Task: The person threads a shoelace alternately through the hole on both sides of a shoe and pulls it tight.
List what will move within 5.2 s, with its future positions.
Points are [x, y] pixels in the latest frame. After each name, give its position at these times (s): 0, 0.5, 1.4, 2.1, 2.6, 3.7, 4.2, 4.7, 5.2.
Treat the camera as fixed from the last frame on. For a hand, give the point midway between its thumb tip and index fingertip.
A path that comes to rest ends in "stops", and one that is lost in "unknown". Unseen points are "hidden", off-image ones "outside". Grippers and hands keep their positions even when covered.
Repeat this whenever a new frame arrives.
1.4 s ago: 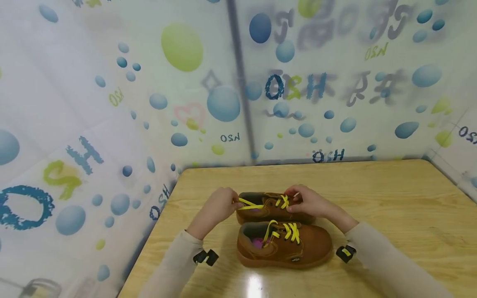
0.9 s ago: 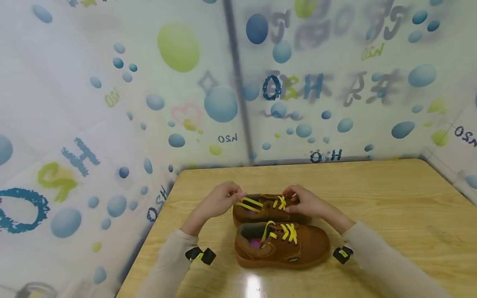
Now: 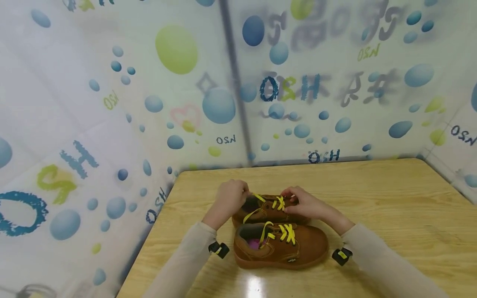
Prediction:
yellow shoelace: [259, 199] [266, 197] [268, 200] [273, 203] [275, 204] [277, 204] [273, 202] [273, 201] [267, 199]
left hand: [247, 196] [264, 175] [264, 189] [261, 192] [264, 196] [267, 196] [259, 196] [254, 196] [256, 198]
right hand: [278, 202] [278, 201] [269, 199] [269, 199] [270, 199] [272, 197] [271, 198] [271, 198] [267, 195]

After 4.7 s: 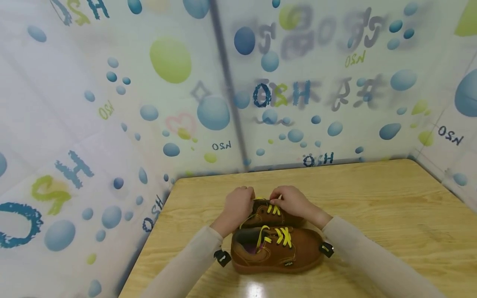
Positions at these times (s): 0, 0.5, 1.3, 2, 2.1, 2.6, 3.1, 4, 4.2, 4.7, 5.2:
yellow shoelace: [268, 204] [263, 203] [268, 206] [259, 203] [259, 203] [257, 206] [254, 206] [258, 207] [259, 206] [254, 208] [250, 210]
left hand: [250, 200] [251, 202] [259, 205] [221, 207] [223, 204] [239, 198] [232, 199] [254, 209] [256, 207] [257, 203] [238, 193]
right hand: [266, 202] [262, 199] [264, 200] [264, 202] [265, 201] [265, 205] [266, 204] [258, 209] stops

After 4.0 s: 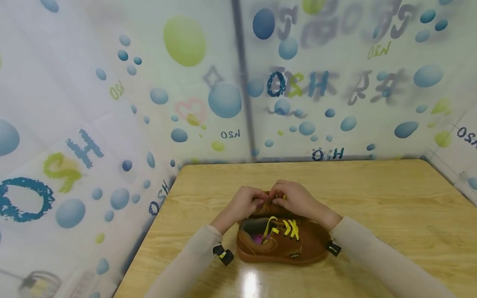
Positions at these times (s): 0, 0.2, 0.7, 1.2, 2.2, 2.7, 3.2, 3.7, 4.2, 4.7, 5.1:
yellow shoelace: [267, 199] [268, 198] [264, 200] [259, 201] [259, 206] [261, 200] [265, 192] [265, 198] [274, 202] stops
left hand: [263, 201] [265, 199] [267, 195] [248, 184] [249, 204] [253, 190] [256, 174] [262, 186] [262, 198] [264, 193] [267, 194]

